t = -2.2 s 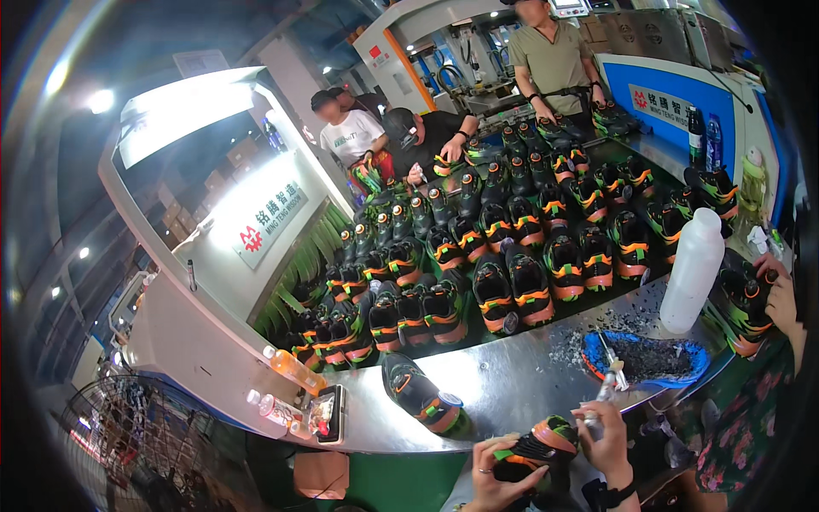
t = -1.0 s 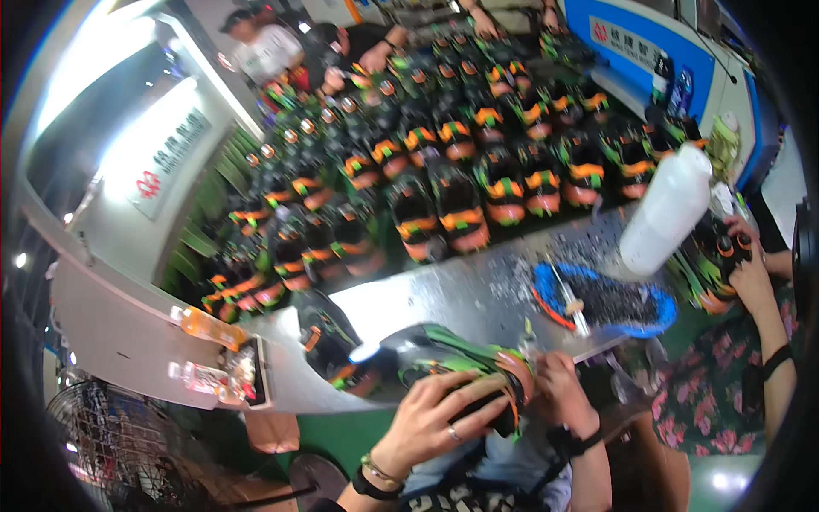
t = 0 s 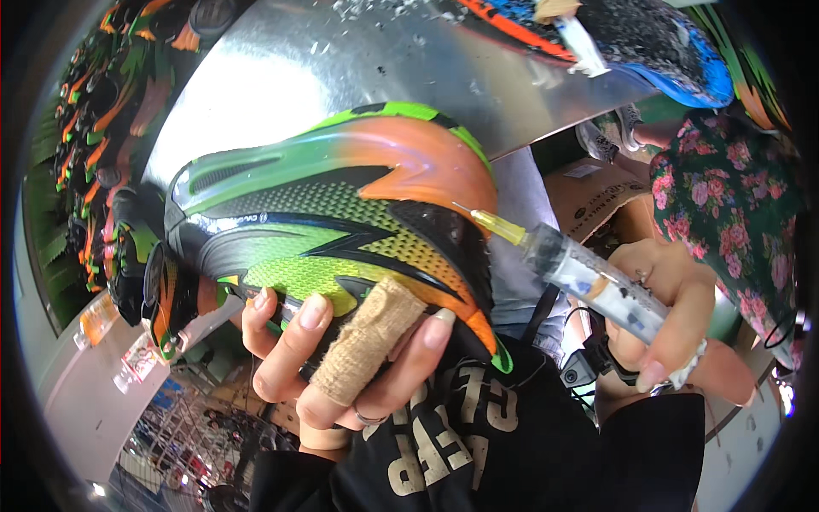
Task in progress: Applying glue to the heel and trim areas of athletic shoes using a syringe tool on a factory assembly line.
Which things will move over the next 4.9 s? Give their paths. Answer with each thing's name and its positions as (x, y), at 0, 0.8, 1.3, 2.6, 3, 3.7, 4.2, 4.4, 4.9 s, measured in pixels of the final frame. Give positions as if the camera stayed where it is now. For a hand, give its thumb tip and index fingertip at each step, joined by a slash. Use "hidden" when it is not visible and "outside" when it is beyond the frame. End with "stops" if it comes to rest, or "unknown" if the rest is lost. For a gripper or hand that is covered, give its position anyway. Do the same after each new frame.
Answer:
black, green and orange sneaker: (339, 224) (339, 232) (351, 228) (310, 231) (299, 224) (298, 231) (290, 228) (285, 229) (274, 221)
glue syringe with yellow tip: (591, 279) (617, 282) (689, 281) (527, 184) (382, 199) (338, 245) (200, 128) (234, 122) (189, 72)
left hand: (430, 289)/(459, 308) (434, 330)/(440, 336) (439, 337)/(420, 331) (408, 375)/(437, 384) (414, 397)/(423, 390) (418, 385)/(426, 381) (383, 369)/(435, 382) (392, 369)/(434, 381) (381, 363)/(420, 367)
right hand: (752, 399)/(644, 393) (757, 392)/(699, 380) (766, 409)/(722, 394) unknown

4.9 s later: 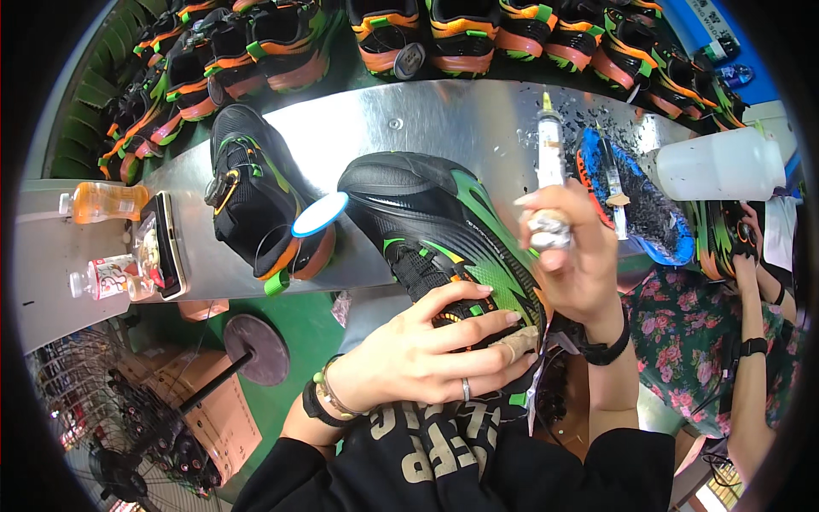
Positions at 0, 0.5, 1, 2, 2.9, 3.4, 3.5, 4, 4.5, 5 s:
black, green and orange sneaker: (442, 243) (449, 260) (385, 205) (361, 208) (361, 208) (351, 181) (350, 181) (360, 161) (358, 140) (374, 174)
black, green and orange sneaker: (262, 198) (262, 198) (262, 198) (262, 198) (262, 198) (293, 208) (296, 208) (289, 203) (295, 201) (297, 196)
glue syringe with yellow tip: (549, 160) (539, 162) (536, 180) (542, 216) (535, 180) stops
left hand: (490, 362)/(528, 360) (469, 384)/(519, 373) (416, 300)/(482, 267) (288, 275)/(248, 262) (350, 295)/(332, 291) (380, 296)/(347, 286) (380, 299)/(347, 282) (353, 312)/(324, 282) (280, 321)/(264, 291) (239, 243)/(217, 218)
right hand: (528, 270)/(527, 206) (527, 216)/(534, 186) (508, 224)/(523, 198) (511, 254)/(529, 229) (463, 267)/(489, 229) (384, 259)/(394, 252) (362, 246)/(400, 252) (359, 244)/(396, 220) (334, 217)/(341, 201) (328, 171)/(346, 140)

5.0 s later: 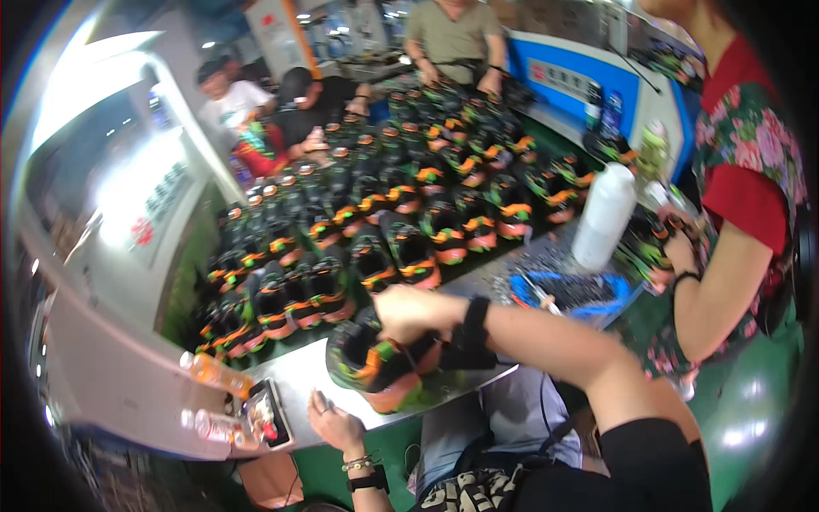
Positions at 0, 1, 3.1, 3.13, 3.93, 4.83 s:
black, green and orange sneaker: (407, 339) (530, 100) (532, 175) stops
black, green and orange sneaker: (371, 365) (481, 101) (484, 182) stops
black, green and orange sneaker: (609, 151) (609, 151) (597, 152) (608, 151) (589, 173) (585, 182)
left hand: (331, 407)/(314, 390) (537, 342)/(517, 292) (611, 295)/(625, 289) (611, 296)/(625, 290) (627, 312)/(641, 300) (604, 329)/(620, 321)
right hand: (387, 342)/(391, 328) (485, 93)/(494, 97) (605, 148)/(608, 144) (613, 152)/(616, 150) (594, 182)/(585, 177) (522, 165)/(504, 151)

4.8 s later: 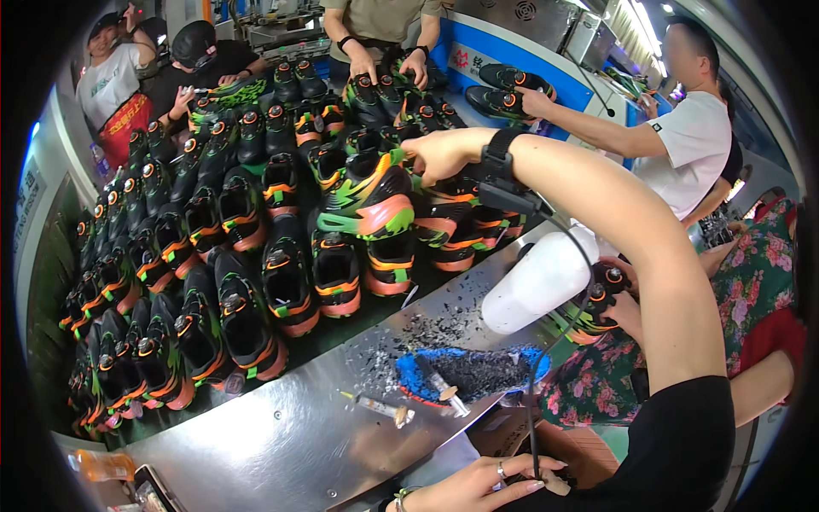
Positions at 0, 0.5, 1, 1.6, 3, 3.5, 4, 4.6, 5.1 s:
black, green and orange sneaker: (442, 198) (442, 198) (419, 196) (410, 192) (276, 465) (273, 457) stops
black, green and orange sneaker: (365, 198) (365, 198) (360, 206) (362, 197) (268, 477) (258, 477) stops
left hand: (543, 487)/(563, 468) outside/(541, 506) outside/(530, 511) outside outside outside outside stops
right hand: (421, 189)/(396, 162) (435, 218)/(415, 158) (411, 202)/(368, 179) (391, 179)/(390, 169) (322, 511)/(311, 507) (310, 510)/(317, 510) (311, 511)/outside stops

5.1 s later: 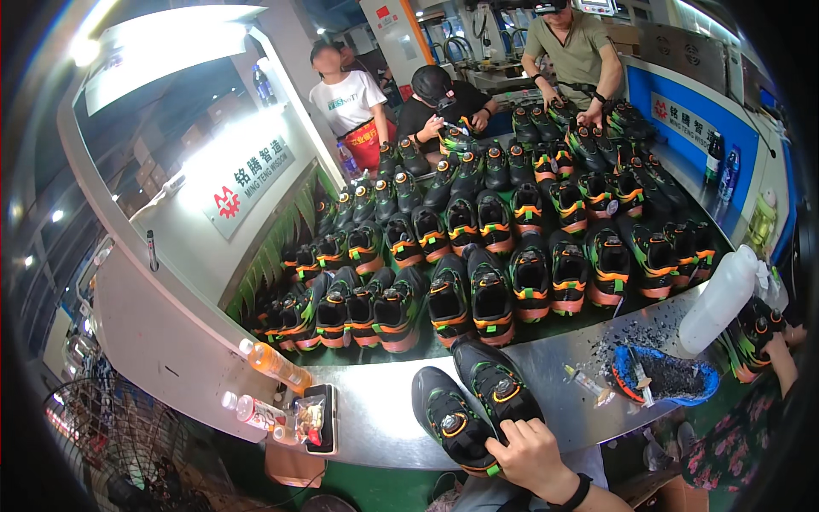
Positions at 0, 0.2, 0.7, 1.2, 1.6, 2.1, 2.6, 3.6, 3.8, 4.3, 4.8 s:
black, green and orange sneaker: (499, 387) (497, 386) (499, 387) (499, 387) (507, 384) (499, 387) (658, 243) (721, 204) (722, 216) (722, 236) (722, 236)
black, green and orange sneaker: (452, 420) (451, 419) (452, 418) (453, 416) (460, 414) (448, 416) (569, 200) (707, 218) (709, 227) (704, 252) (704, 252)
left hand: outside outside outside outside outside outside outside/(605, 511) (570, 472)/(590, 457) (576, 469)/(593, 450) (519, 466)/(550, 448) (430, 443)/(425, 421)
right hand: (500, 445)/(506, 450) (499, 445)/(505, 450) (501, 447)/(506, 450) (505, 448)/(504, 449) (509, 453)/(504, 449) (510, 456)/(509, 451) (668, 189)/(643, 182) (733, 231)/(725, 225) (737, 242)/(728, 239) (752, 205)/(747, 194) (598, 376)/(599, 360)

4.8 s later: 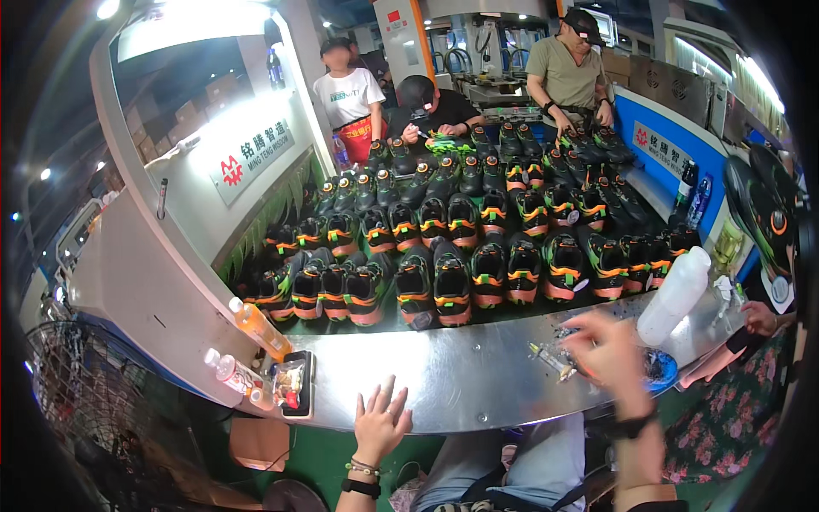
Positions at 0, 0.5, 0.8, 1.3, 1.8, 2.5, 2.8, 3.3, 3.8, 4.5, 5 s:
left hand: (409, 412)/(405, 391) (397, 414)/(401, 401) (391, 416)/(384, 400) (407, 428)/(399, 411) (408, 423)/(406, 409) (410, 426)/(385, 398) (436, 405)/(391, 372) (439, 398)/(408, 368) (433, 397)/(413, 368) (260, 301)/(214, 302) (267, 304)/(233, 301)
right hand: (569, 344)/(570, 330) (444, 419)/(446, 414) (496, 407)/(487, 404) (494, 437)/(469, 432) (460, 451)/(454, 439) (461, 452)/(457, 450) (456, 449)/(451, 441) (463, 447)/(460, 444) (476, 455)/(475, 452) (468, 443)/(465, 444) (466, 441)/(464, 440)

